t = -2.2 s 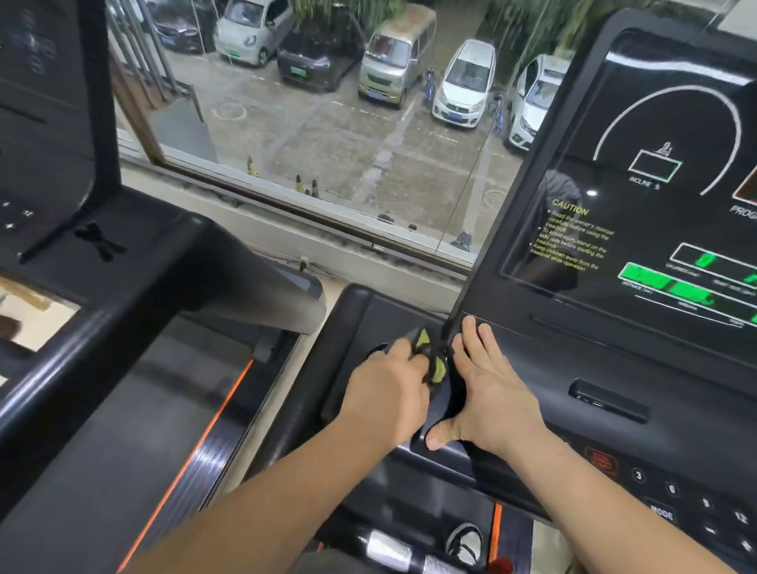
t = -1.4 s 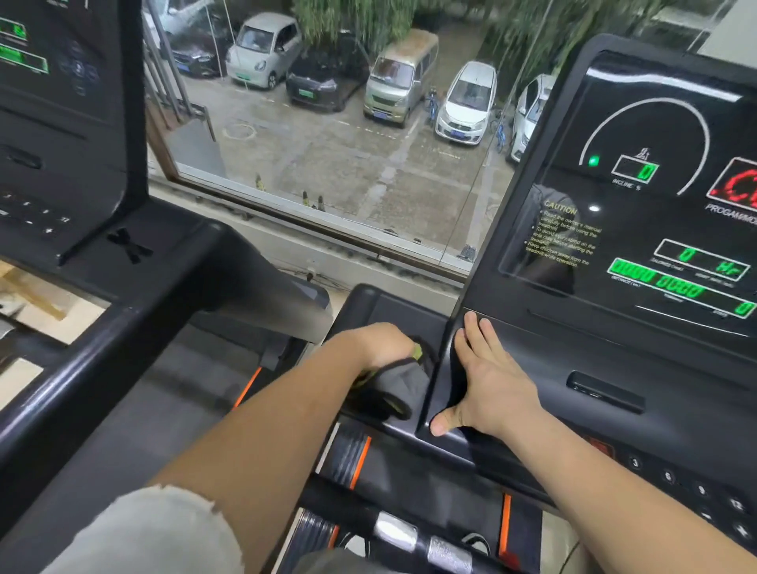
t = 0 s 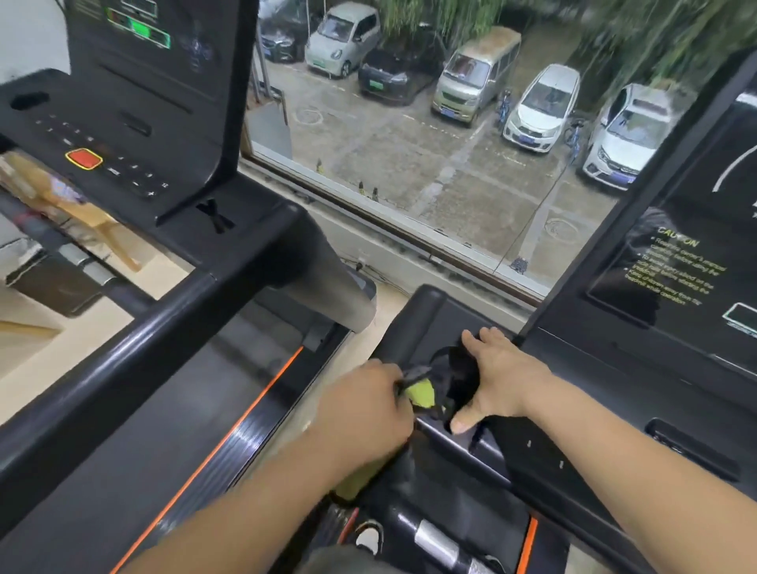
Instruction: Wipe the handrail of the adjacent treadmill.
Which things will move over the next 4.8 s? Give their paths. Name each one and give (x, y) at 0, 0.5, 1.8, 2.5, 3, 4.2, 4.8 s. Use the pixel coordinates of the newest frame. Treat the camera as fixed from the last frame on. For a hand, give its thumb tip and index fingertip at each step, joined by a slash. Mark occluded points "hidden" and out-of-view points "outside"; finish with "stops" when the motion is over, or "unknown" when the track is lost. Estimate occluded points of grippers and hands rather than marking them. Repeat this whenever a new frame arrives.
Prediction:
grey and green cleaning cloth: (408, 402) (377, 357) (403, 366) (419, 365) (485, 344) (378, 562) (341, 456)
left hand: (404, 391)/(399, 390) (387, 378)/(373, 373) (394, 391)/(389, 382) (412, 367)/(408, 359) (481, 345)/(474, 333) (347, 543)/(330, 565) (359, 461)/(328, 421)
right hand: (446, 429)/(462, 323) (417, 420)/(436, 318) (419, 412)/(463, 312) (485, 426)/(499, 330) (490, 436)/(505, 329) (426, 504)/(419, 454) (394, 549)/(411, 527)

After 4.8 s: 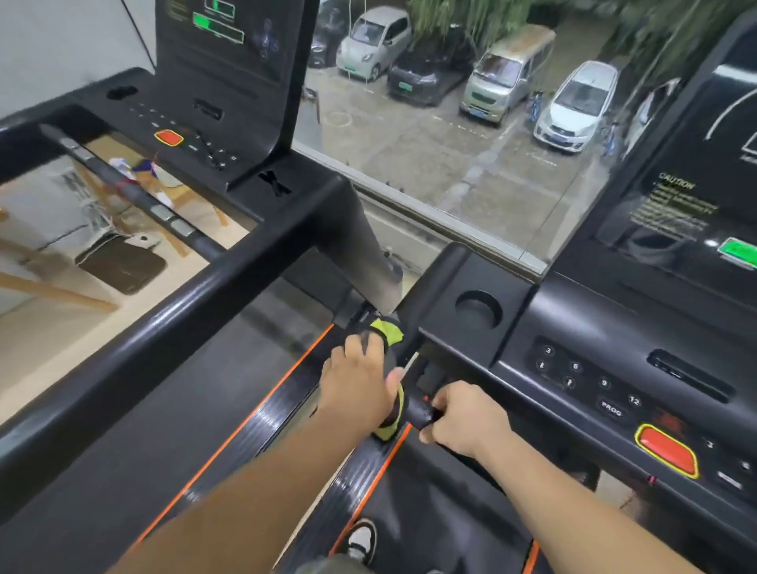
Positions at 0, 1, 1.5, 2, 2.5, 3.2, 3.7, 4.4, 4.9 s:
grey and green cleaning cloth: (382, 367) (405, 323) (391, 334) (335, 416) (305, 466) (277, 479) (360, 363) (345, 385) (297, 440)
left hand: (397, 370)/(372, 340) (424, 348)/(385, 314) (404, 338)/(367, 330) (354, 430)/(313, 408) (324, 495)/(278, 466) (263, 534)/(268, 461) (322, 447)/(297, 389) (248, 455)/(266, 439) outside/(159, 563)
right hand: (425, 436)/(439, 423) (424, 432)/(437, 413) (425, 428)/(433, 423) (408, 432)/(421, 404) (347, 464)/(348, 424) (296, 534)/(256, 445) (378, 387)/(353, 341) (318, 422)/(335, 395) (260, 455)/(289, 422)

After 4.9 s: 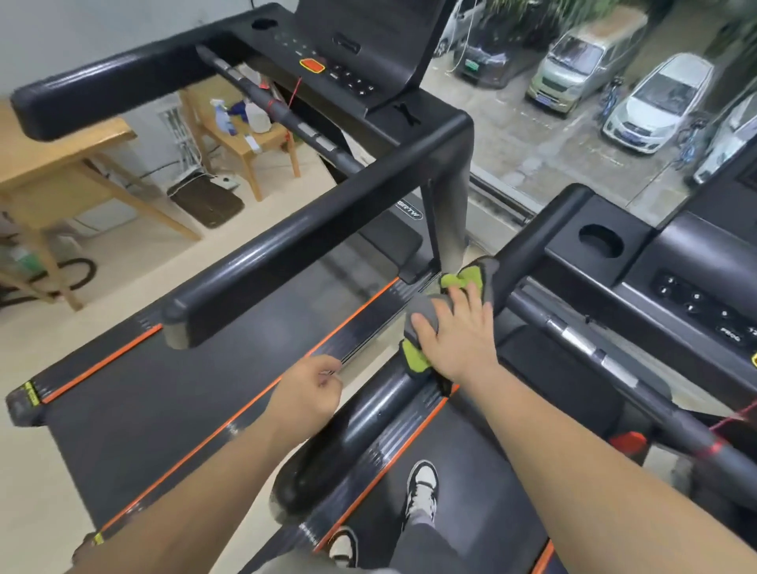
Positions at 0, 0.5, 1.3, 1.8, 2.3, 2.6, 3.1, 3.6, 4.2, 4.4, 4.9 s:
grey and green cleaning cloth: (444, 314) (372, 399) (335, 425) (276, 457) (294, 475) (267, 471) (360, 418) (417, 380) (407, 398) (415, 372) (481, 301)
left hand: (327, 382)/(342, 376) (281, 423)/(294, 424) (226, 467)/(238, 458) (187, 489)/(196, 471) (214, 482)/(225, 460) (176, 524)/(187, 495) (296, 442)/(302, 419) (344, 394)/(347, 372) (359, 400)/(377, 371) (360, 380)/(382, 354) (379, 373)/(396, 346)
right hand: (419, 315)/(430, 304) (355, 416)/(368, 389) (303, 423)/(335, 412) (263, 518)/(263, 482) (267, 507)/(294, 455) (250, 518)/(258, 483) (348, 441)/(364, 397) (412, 357)/(449, 372) (388, 395)/(429, 396) (415, 354)/(450, 370) (490, 282)/(508, 317)

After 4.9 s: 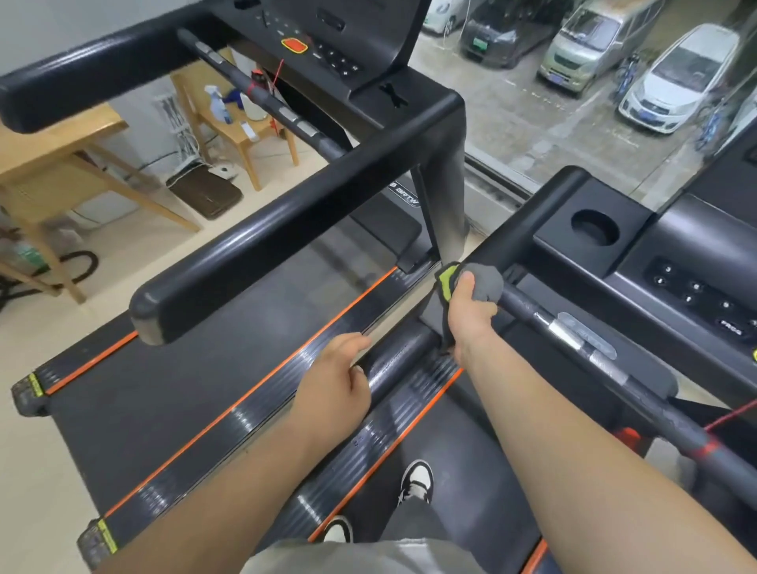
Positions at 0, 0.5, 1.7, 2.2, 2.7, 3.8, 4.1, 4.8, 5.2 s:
grey and green cleaning cloth: (464, 293) (362, 396) (267, 486) (279, 480) (272, 494) (379, 375) (457, 302) (540, 290) (535, 298)
left hand: (348, 370)/(368, 342) (250, 440)/(272, 407) (269, 505)/(251, 443) (248, 429)/(268, 444) (286, 443)/(291, 432) (382, 400)/(371, 343) (471, 310)/(456, 275) (570, 301)/(543, 310) (546, 305)/(541, 304)
right hand: (471, 273)/(493, 310) (349, 382)/(404, 394) (337, 438)/(340, 465) (325, 444)/(323, 459) (345, 442)/(340, 455) (474, 359)/(467, 369) (575, 335)/(568, 351) (638, 411)/(653, 390) (642, 413)/(660, 406)

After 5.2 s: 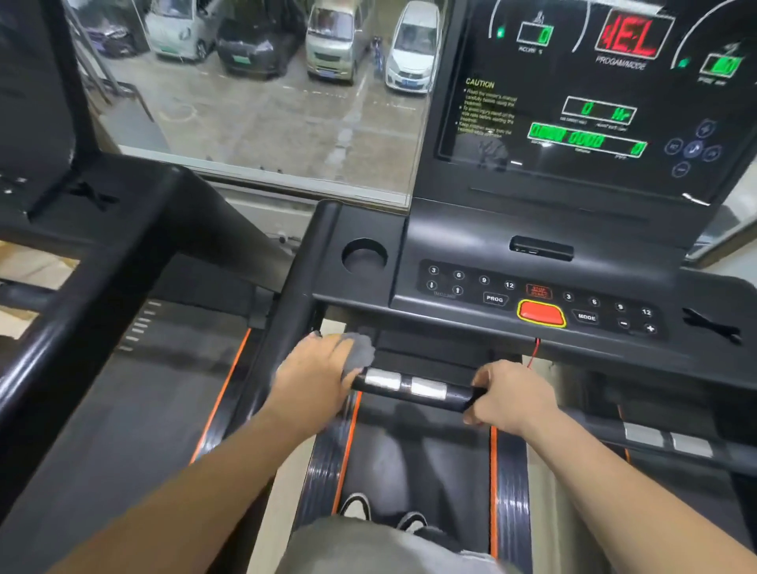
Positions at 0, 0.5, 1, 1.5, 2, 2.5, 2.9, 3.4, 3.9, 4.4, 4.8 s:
grey and green cleaning cloth: (343, 355) (370, 363) (347, 365) (358, 371) (360, 375) (368, 367) (364, 393) (323, 331) (437, 391) (444, 392) (382, 376)
left hand: (352, 363)/(355, 353) (366, 395)/(377, 369) (323, 406)/(341, 350) (329, 398)/(343, 378) (336, 391)/(349, 368) (342, 389)/(353, 371) (384, 429)/(377, 400) (347, 354)/(334, 351) (448, 432)/(456, 386) (448, 440)/(460, 394) (412, 438)/(410, 374)
right hand: (468, 421)/(479, 401) (479, 410)/(479, 398) (423, 401)/(442, 386) (424, 400)/(439, 385) (420, 399)/(439, 388) (424, 396)/(436, 389) (423, 397)/(442, 392) (468, 415)/(478, 396) (480, 406)/(477, 397) (479, 405)/(484, 404) (468, 412)/(474, 392)

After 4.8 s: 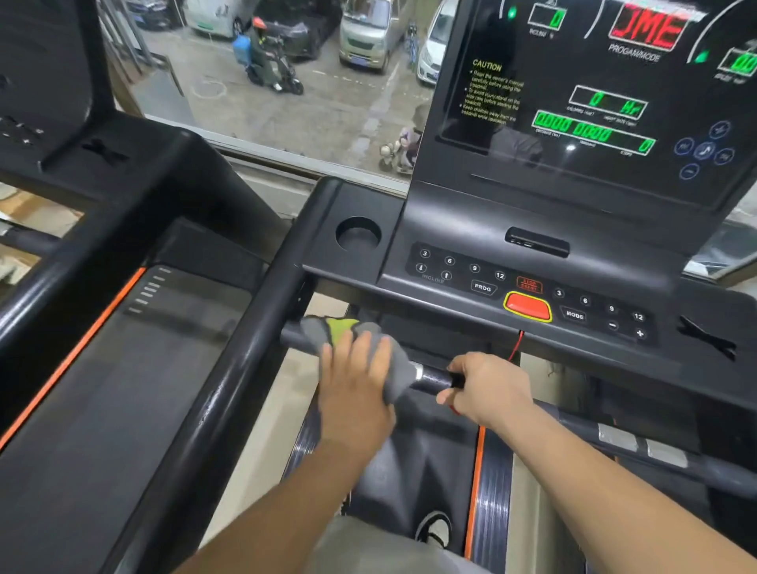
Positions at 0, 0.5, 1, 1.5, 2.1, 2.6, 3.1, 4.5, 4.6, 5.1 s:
grey and green cleaning cloth: (361, 352) (366, 356) (393, 367) (391, 364) (384, 359) (464, 392) (446, 389) (446, 412) (441, 446) (432, 376)
left hand: (383, 414)/(389, 352) (362, 418)/(384, 361) (383, 384)/(390, 369) (367, 396)/(412, 355) (376, 399)/(397, 352) (445, 414)/(458, 397) (443, 414)/(467, 375) (445, 487)/(459, 423) (438, 470)/(447, 437) (478, 406)/(463, 362)
right hand: (441, 394)/(450, 377) (437, 391)/(450, 373) (439, 390)/(455, 379) (438, 390)/(450, 373) (452, 416)/(467, 371) (504, 412)/(506, 391) (505, 412)/(513, 399) (505, 418)/(513, 399) stops

